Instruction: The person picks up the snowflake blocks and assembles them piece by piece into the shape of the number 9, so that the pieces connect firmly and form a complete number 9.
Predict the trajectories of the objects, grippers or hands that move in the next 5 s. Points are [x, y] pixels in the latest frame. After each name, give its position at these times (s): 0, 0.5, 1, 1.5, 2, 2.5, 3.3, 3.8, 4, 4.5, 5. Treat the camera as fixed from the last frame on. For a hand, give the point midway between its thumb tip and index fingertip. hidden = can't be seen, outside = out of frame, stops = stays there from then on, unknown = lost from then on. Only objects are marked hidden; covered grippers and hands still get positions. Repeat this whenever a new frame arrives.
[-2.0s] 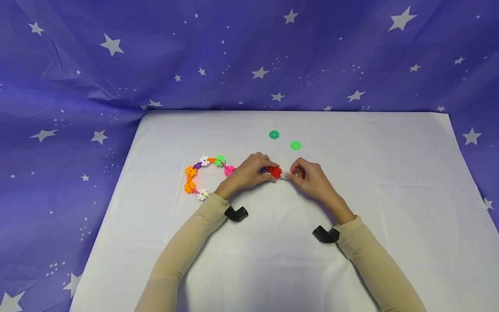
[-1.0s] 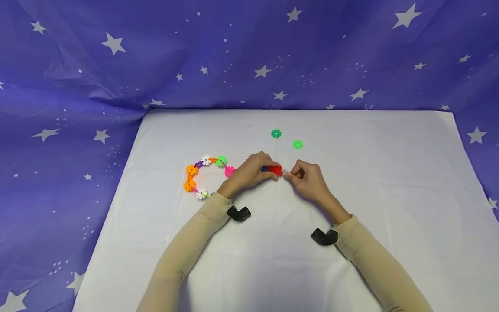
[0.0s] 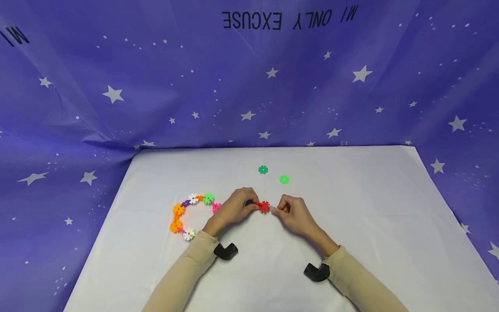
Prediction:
light green snowflake block: [285, 179] [285, 179] [285, 179] [285, 179] [284, 179] [283, 196] [280, 205] [279, 205] [280, 205] [278, 205] [274, 213]
left hand: [259, 208] [255, 204] [257, 205] [257, 203] [269, 206] [268, 205] [268, 206] [268, 207] [268, 206] [268, 205] [266, 208]
right hand: [276, 214] [274, 212] [275, 212] [272, 212] [283, 179] [284, 195] [281, 206] [280, 206] [279, 206] [277, 206] [272, 180]

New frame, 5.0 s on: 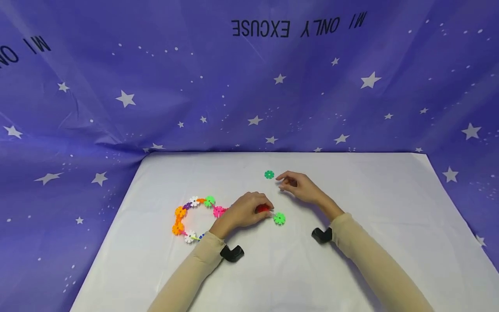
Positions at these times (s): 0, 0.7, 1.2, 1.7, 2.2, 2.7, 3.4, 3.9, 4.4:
dark green snowflake block: [269, 174] [285, 179] [299, 209] [292, 217] [290, 215] [289, 215] [289, 215] [287, 217] [287, 223]
left hand: [272, 213] [272, 213] [281, 219] [282, 219] [282, 219] [281, 218] [281, 218] [278, 217] [181, 210]
right hand: [278, 185] [282, 181] [295, 214] [286, 221] [289, 221] [290, 219] [290, 222] [287, 224] [282, 223]

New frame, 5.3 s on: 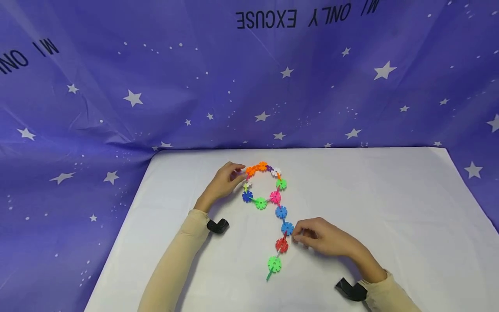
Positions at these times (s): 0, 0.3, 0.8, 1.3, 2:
left hand: [246, 172] [251, 178] [278, 260] [272, 272] [274, 274]
right hand: [294, 239] [292, 195] stops

